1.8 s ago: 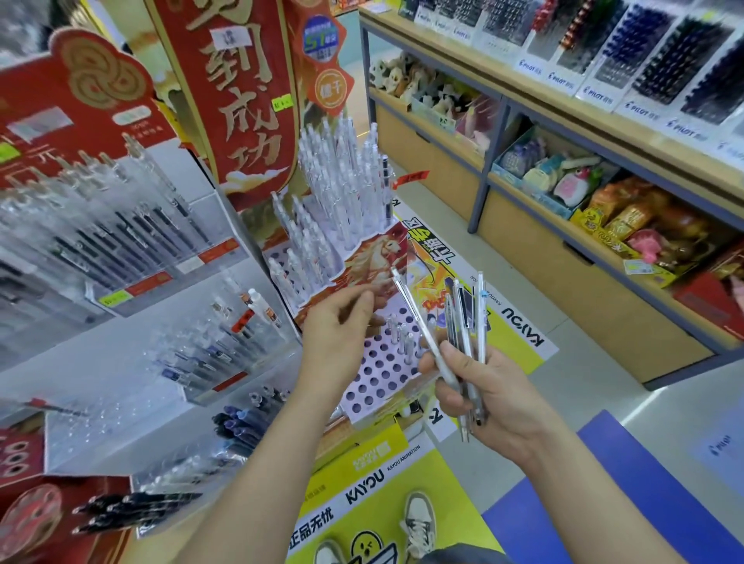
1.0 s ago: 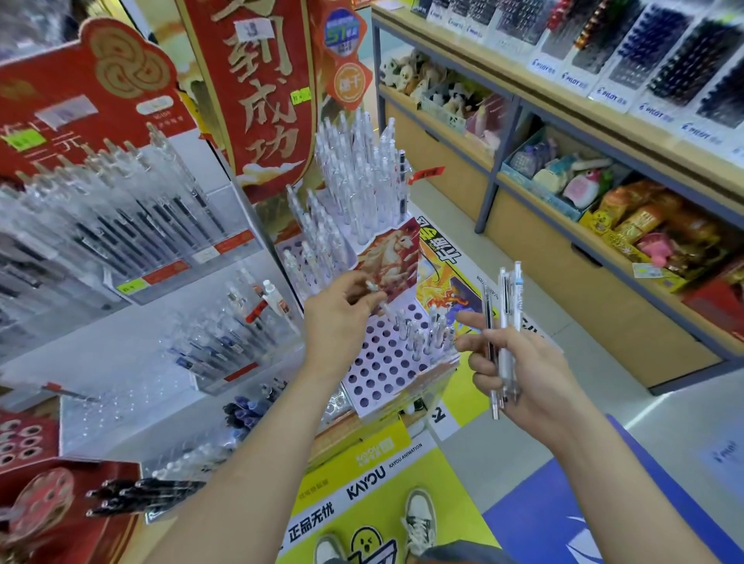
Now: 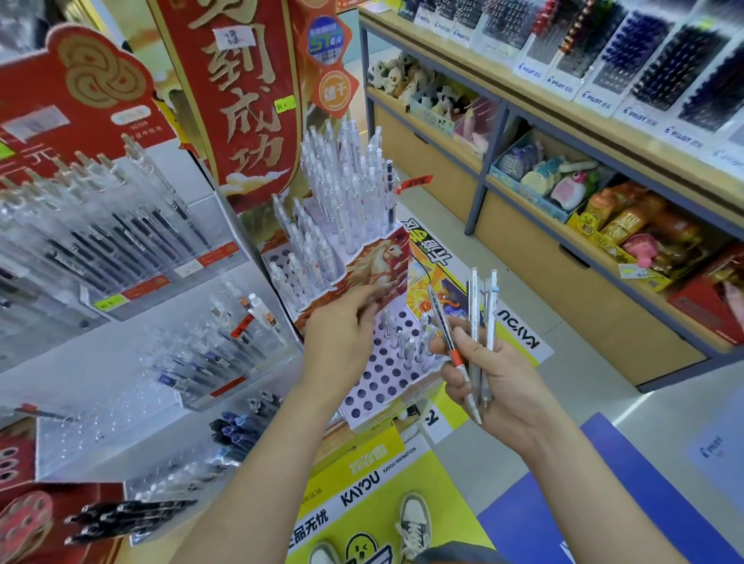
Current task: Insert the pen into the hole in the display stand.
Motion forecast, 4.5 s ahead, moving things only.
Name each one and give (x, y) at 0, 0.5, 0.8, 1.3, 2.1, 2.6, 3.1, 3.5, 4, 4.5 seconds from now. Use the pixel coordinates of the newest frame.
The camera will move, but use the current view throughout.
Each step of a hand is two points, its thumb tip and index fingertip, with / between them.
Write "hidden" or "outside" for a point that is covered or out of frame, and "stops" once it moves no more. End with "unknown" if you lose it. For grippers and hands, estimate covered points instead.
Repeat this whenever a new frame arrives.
pen with orange band: (455, 355) (426, 331) (303, 349) (142, 434) (80, 380) (90, 389) (56, 397) (56, 400) (56, 404) (56, 407)
white pen with blue label: (474, 331) (460, 318) (355, 319) (144, 429) (117, 414) (83, 430) (39, 437) (28, 437) (55, 429) (280, 353)
white pen with blue label: (491, 326) (472, 315) (351, 326) (117, 441) (79, 427) (31, 450) (1, 453) outside outside (428, 350)
left hand: (372, 304)/(382, 282) (399, 378)/(390, 380) (214, 384)/(208, 381) outside outside (6, 372)/outside outside outside/(7, 383) (39, 396)/(44, 376) (268, 339)/(275, 327)
right hand: (450, 334)/(436, 324) (431, 311)/(414, 297) (321, 352)/(324, 357) (119, 515)/(122, 497) (111, 443)/(93, 464) (70, 442)/(43, 437) (39, 468)/(14, 453) (32, 434)/(9, 454) (72, 430)/(35, 471) (450, 304)/(418, 320)

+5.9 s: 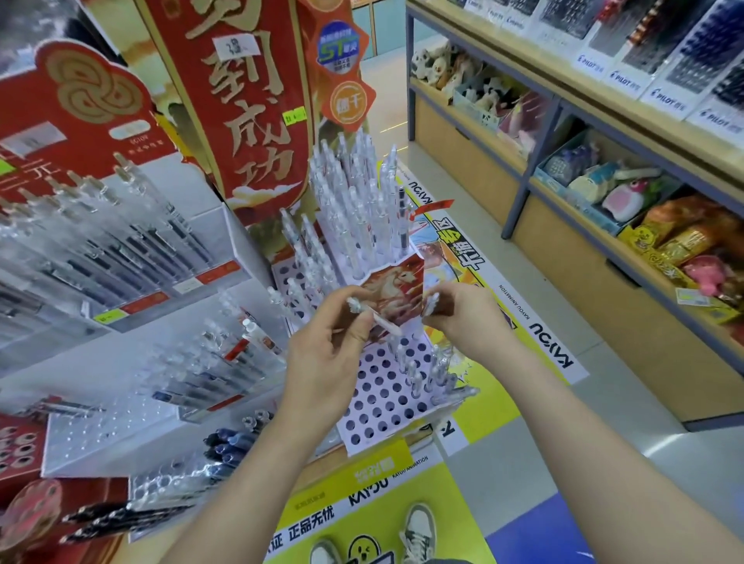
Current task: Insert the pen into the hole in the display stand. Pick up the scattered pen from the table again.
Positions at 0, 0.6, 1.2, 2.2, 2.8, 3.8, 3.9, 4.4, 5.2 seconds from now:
white pen with blue label: (378, 320) (398, 336) (398, 347) hidden hidden hidden hidden hidden hidden
white pen with blue label: (431, 306) (419, 327) (416, 336) (391, 346) hidden hidden hidden hidden hidden
left hand: (372, 310)/(375, 293) (396, 316)/(399, 308) (390, 329)/(393, 332) (360, 340)/(376, 315) outside outside outside outside outside
right hand: (427, 317)/(428, 309) (416, 321)/(413, 310) (406, 321)/(405, 319) (422, 289)/(412, 295) outside outside outside outside outside

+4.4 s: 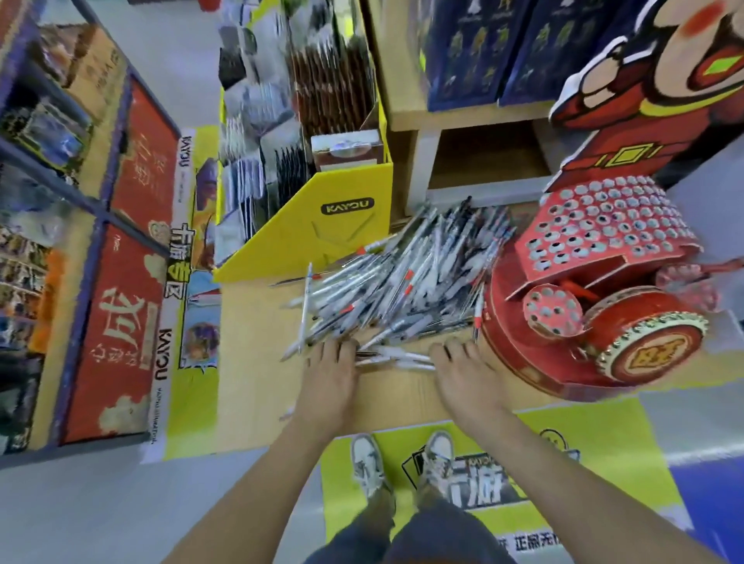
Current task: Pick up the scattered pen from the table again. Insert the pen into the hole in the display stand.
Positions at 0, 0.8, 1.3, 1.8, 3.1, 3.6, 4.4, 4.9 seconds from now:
bunch of white and clear pens: (405, 357) (397, 354) (412, 342) (394, 344) (596, 335) outside outside outside
small bunch of white pens: hidden (303, 330) (296, 305) (317, 319) (519, 307) outside hidden hidden
left hand: (351, 372)/(350, 357) (331, 364)/(327, 348) (303, 323)/(289, 336) (329, 340)/(336, 358) (521, 336)/(522, 332) outside outside outside
right hand: (455, 381)/(447, 367) (413, 368)/(402, 339) (412, 365)/(417, 368) (363, 338)/(344, 332) (562, 324)/(546, 331) outside outside outside

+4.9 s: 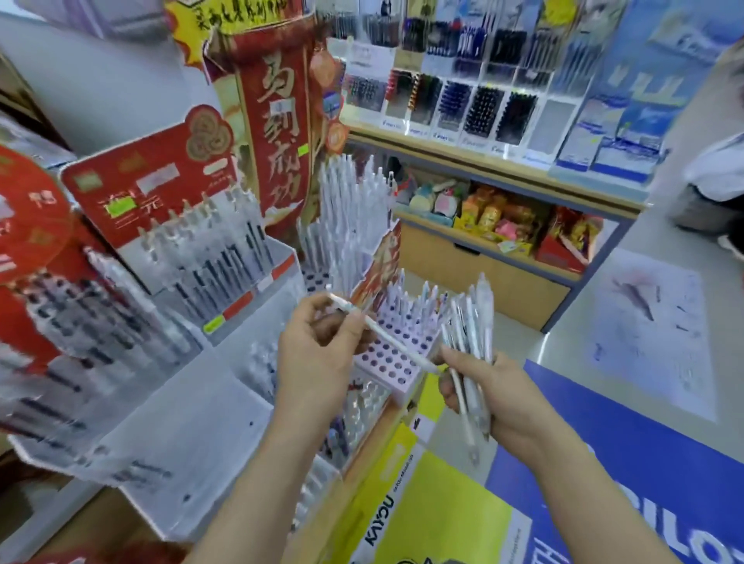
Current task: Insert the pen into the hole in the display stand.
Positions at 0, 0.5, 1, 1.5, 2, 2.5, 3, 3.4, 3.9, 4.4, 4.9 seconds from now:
bunch of white and clear pens: (472, 361) (461, 257) (476, 244) (484, 242) (475, 246) (475, 244) (473, 243) (470, 245) (471, 242) (476, 233) (473, 248)
white clear pen: (385, 334) (413, 260) (415, 258) (426, 255) (421, 270) (422, 271) (420, 277) (415, 282) hidden hidden hidden
white clear pen: hidden hidden hidden hidden hidden hidden hidden (458, 247) (452, 248) (417, 223) (423, 274)
left hand: (358, 310)/(352, 302) (396, 243)/(375, 242) (393, 241)/(394, 248) (417, 241)/(415, 245) (420, 255)/(411, 260) (418, 254)/(410, 258) (416, 261)/(410, 266) (405, 268)/(402, 272) (429, 231)/(431, 238) (401, 222)/(403, 209) (421, 267)/(415, 259)
right hand: (438, 350)/(433, 365) (437, 272)/(445, 275) (458, 256)/(464, 265) (464, 237)/(459, 248) (455, 245)/(450, 253) (458, 246)/(447, 256) (456, 248)/(443, 255) (455, 249)/(435, 254) (455, 250)/(445, 251) (455, 243)/(453, 245) (454, 252)/(448, 258)

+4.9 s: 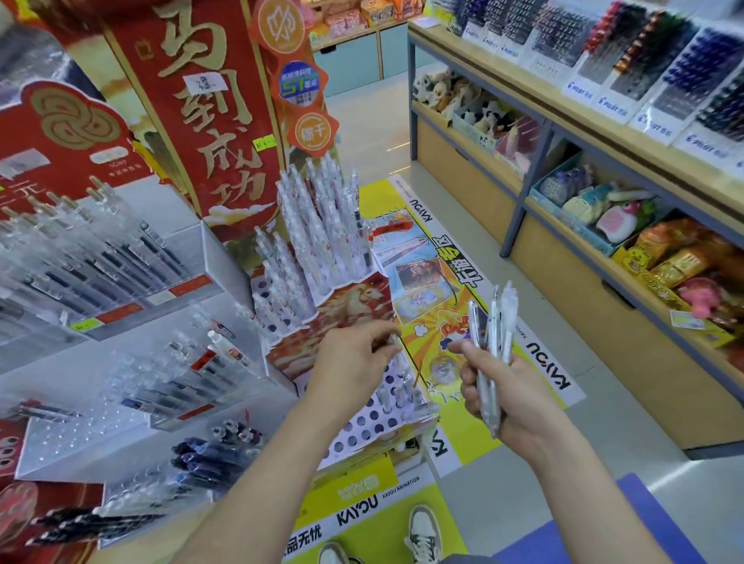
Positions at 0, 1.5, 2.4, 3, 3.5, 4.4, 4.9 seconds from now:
bunch of white and clear pens: (492, 355) (475, 353) (485, 351) (483, 351) (478, 361) (492, 366) (460, 363)
white clear pen: hidden (370, 316) (371, 346) (372, 340) (366, 336) (383, 344) hidden
pen with orange band: hidden (445, 330) (440, 341) (435, 342) (429, 349) (425, 339) (352, 324)
left hand: (399, 345)/(401, 328) (332, 289)/(348, 278) (370, 328)/(371, 314) (363, 323)/(366, 308) (363, 320)/(361, 311) (367, 328)/(377, 324) (350, 341)/(376, 338)
right hand: (457, 347)/(446, 351) (433, 350)/(418, 351) (439, 352)/(431, 338) (436, 357)/(430, 339) (434, 367)/(424, 350) (446, 359)/(436, 349) (426, 343)/(411, 339)

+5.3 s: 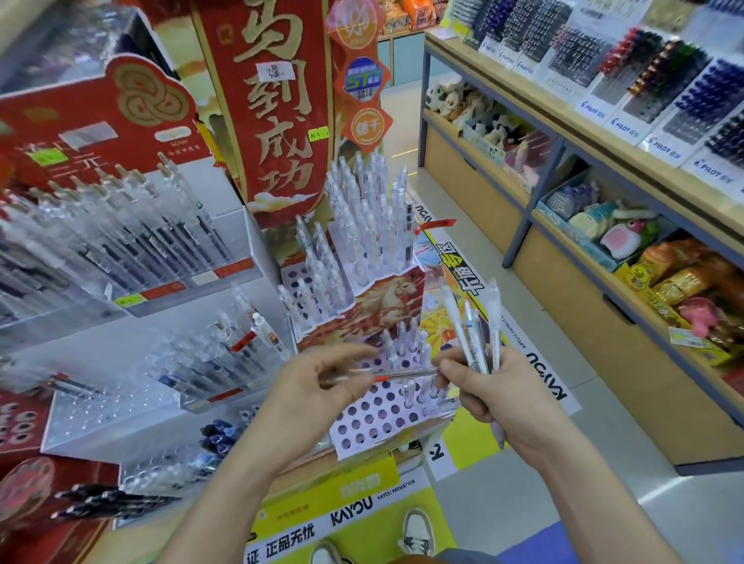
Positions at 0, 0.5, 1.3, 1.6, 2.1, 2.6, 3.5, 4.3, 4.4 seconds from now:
bunch of white and clear pens: (480, 352) (459, 363) (166, 375) (123, 387) (110, 407) (81, 408) (58, 418) (84, 427) (91, 426)
pen with orange band: (384, 376) (361, 355) outside (17, 368) (15, 372) (32, 378) stops
left hand: (368, 373)/(381, 356) (324, 333)/(333, 325) outside (9, 346)/(1, 333) (2, 340)/(16, 347) (29, 335)/outside (23, 331)/(23, 338) (11, 334)/(11, 350) (12, 339)/(7, 350)
right hand: (443, 365)/(438, 367) (423, 373)/(419, 383) (132, 386)/(129, 381) (98, 401)/(81, 405) (89, 419)/(51, 422) (26, 421)/(54, 403) (14, 426)/(18, 405) (33, 434)/(53, 418) (42, 431)/(54, 420)

